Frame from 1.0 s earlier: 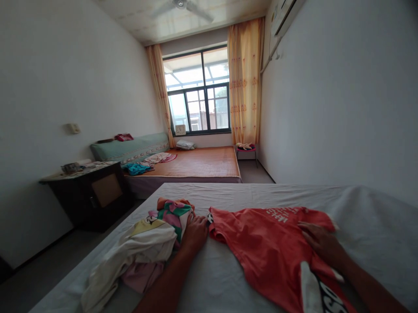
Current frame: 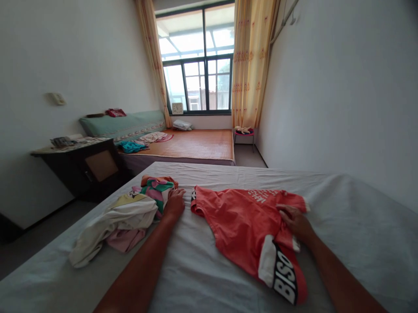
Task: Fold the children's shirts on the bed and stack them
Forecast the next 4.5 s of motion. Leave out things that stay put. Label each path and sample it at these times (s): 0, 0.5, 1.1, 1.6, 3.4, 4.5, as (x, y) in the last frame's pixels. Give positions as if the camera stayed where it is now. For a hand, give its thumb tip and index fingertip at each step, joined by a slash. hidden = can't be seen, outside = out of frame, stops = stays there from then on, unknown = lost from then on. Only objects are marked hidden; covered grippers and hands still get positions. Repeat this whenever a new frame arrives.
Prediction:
red BISON T-shirt: (248, 226) (248, 226) (250, 201) (251, 196) (248, 222) (249, 218)
left hand: (182, 199)/(188, 192) (247, 272)/(258, 242) (194, 173)/(195, 175) (193, 145)/(194, 147) (203, 193)/(204, 187) (212, 189)/(215, 187)
right hand: (282, 212)/(277, 207) (300, 208)/(306, 199) (366, 190)/(368, 187) (303, 147)/(308, 146) (288, 191)/(292, 183) (288, 188)/(289, 183)

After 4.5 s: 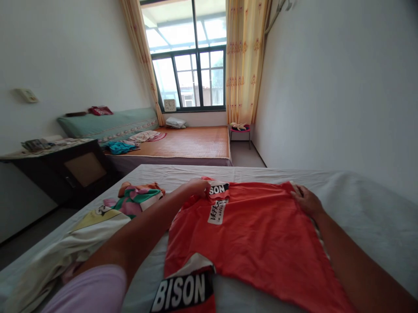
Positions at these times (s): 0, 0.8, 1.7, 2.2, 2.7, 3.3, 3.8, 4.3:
red BISON T-shirt: (248, 230) (246, 229) (246, 229) (243, 231) (245, 236) (248, 213) (243, 213) (246, 221)
right hand: (291, 192)/(292, 186) (290, 194)/(287, 186) (315, 250)/(303, 231) outside/(333, 312) outside (316, 217)/(315, 211) (314, 232)/(307, 220) (321, 242)/(317, 234)

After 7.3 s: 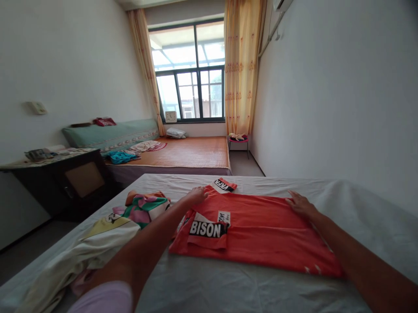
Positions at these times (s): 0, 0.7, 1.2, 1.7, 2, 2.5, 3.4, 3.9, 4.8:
red BISON T-shirt: (251, 229) (257, 232) (254, 226) (255, 237) (255, 237) (252, 238) (247, 239) (247, 238) (249, 236)
left hand: (208, 194)/(207, 192) (218, 185)/(215, 186) (216, 178)/(216, 178) (204, 225)/(212, 221) (203, 233)/(211, 229) (195, 211)/(201, 210) (201, 215)/(201, 222) (200, 215)/(203, 209) (218, 231)/(220, 217)
right hand: (287, 200)/(287, 193) (284, 201)/(283, 200) (297, 200)/(296, 199) (313, 230)/(308, 226) (316, 232)/(308, 226) (300, 221)/(289, 211) (232, 210)/(229, 214) (234, 213)/(236, 205) (280, 231)/(281, 219)

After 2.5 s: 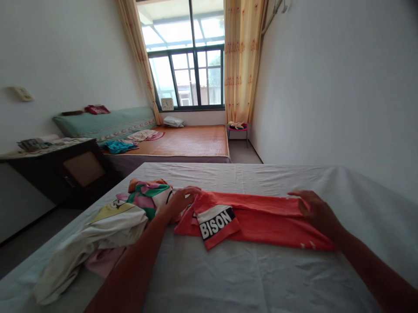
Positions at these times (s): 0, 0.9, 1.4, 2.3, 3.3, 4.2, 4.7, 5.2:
red BISON T-shirt: (251, 219) (247, 220) (247, 219) (249, 218) (233, 221) (225, 224) (183, 233) (178, 223)
left hand: (197, 196)/(203, 195) (203, 199)/(203, 206) (202, 200)/(204, 195) (220, 214)/(222, 202) (217, 216)/(224, 208) (219, 220)/(230, 213) (207, 193)/(214, 197) (189, 199)/(193, 187)
right hand: (298, 203)/(288, 195) (233, 195)/(230, 198) (235, 197)/(237, 190) (278, 212)/(279, 202) (283, 199)/(286, 202) (268, 218)/(276, 218) (212, 202)/(214, 196) (205, 207)/(203, 200)

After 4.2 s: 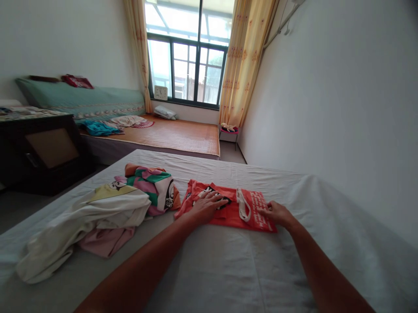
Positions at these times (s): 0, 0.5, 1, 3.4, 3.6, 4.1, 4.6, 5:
red BISON T-shirt: (230, 209) (212, 206) (202, 201) (328, 216) (344, 217) stops
pink and green striped shirt: (152, 187) (152, 187) (152, 187) (152, 187) (152, 187) (155, 193) (225, 201) (245, 205)
left hand: (219, 208)/(229, 202) (212, 183)/(216, 188) (191, 188)/(195, 177) (205, 202)/(209, 198) (197, 199)/(198, 195) (160, 176)/(160, 178) (246, 212)/(253, 210) (224, 231)/(224, 217)
right hand: (260, 210)/(265, 211) (216, 191)/(217, 186) (209, 195)/(206, 190) (304, 200)/(301, 196) (262, 198)/(258, 190) (245, 207)/(240, 203) (247, 201)/(245, 196) (268, 188)/(264, 189)

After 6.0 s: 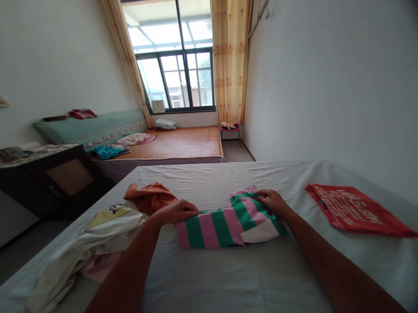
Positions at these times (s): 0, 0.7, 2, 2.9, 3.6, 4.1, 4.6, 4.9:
pink and green striped shirt: (232, 224) (252, 210) (235, 233) (227, 236) (234, 229) (237, 231) (234, 206) (235, 207)
left hand: (198, 214)/(198, 219) (205, 219)/(209, 214) (188, 231)/(196, 224) (197, 194)/(200, 188) (199, 242)/(207, 239) (175, 275)/(185, 277) (195, 191)/(193, 187) (194, 211)/(192, 197)
right hand: (257, 195)/(257, 194) (292, 182)/(289, 176) (288, 214)/(285, 220) (248, 198)/(243, 191) (278, 227)/(277, 233) (322, 299)/(308, 267) (278, 177)/(278, 175) (282, 224)/(294, 228)

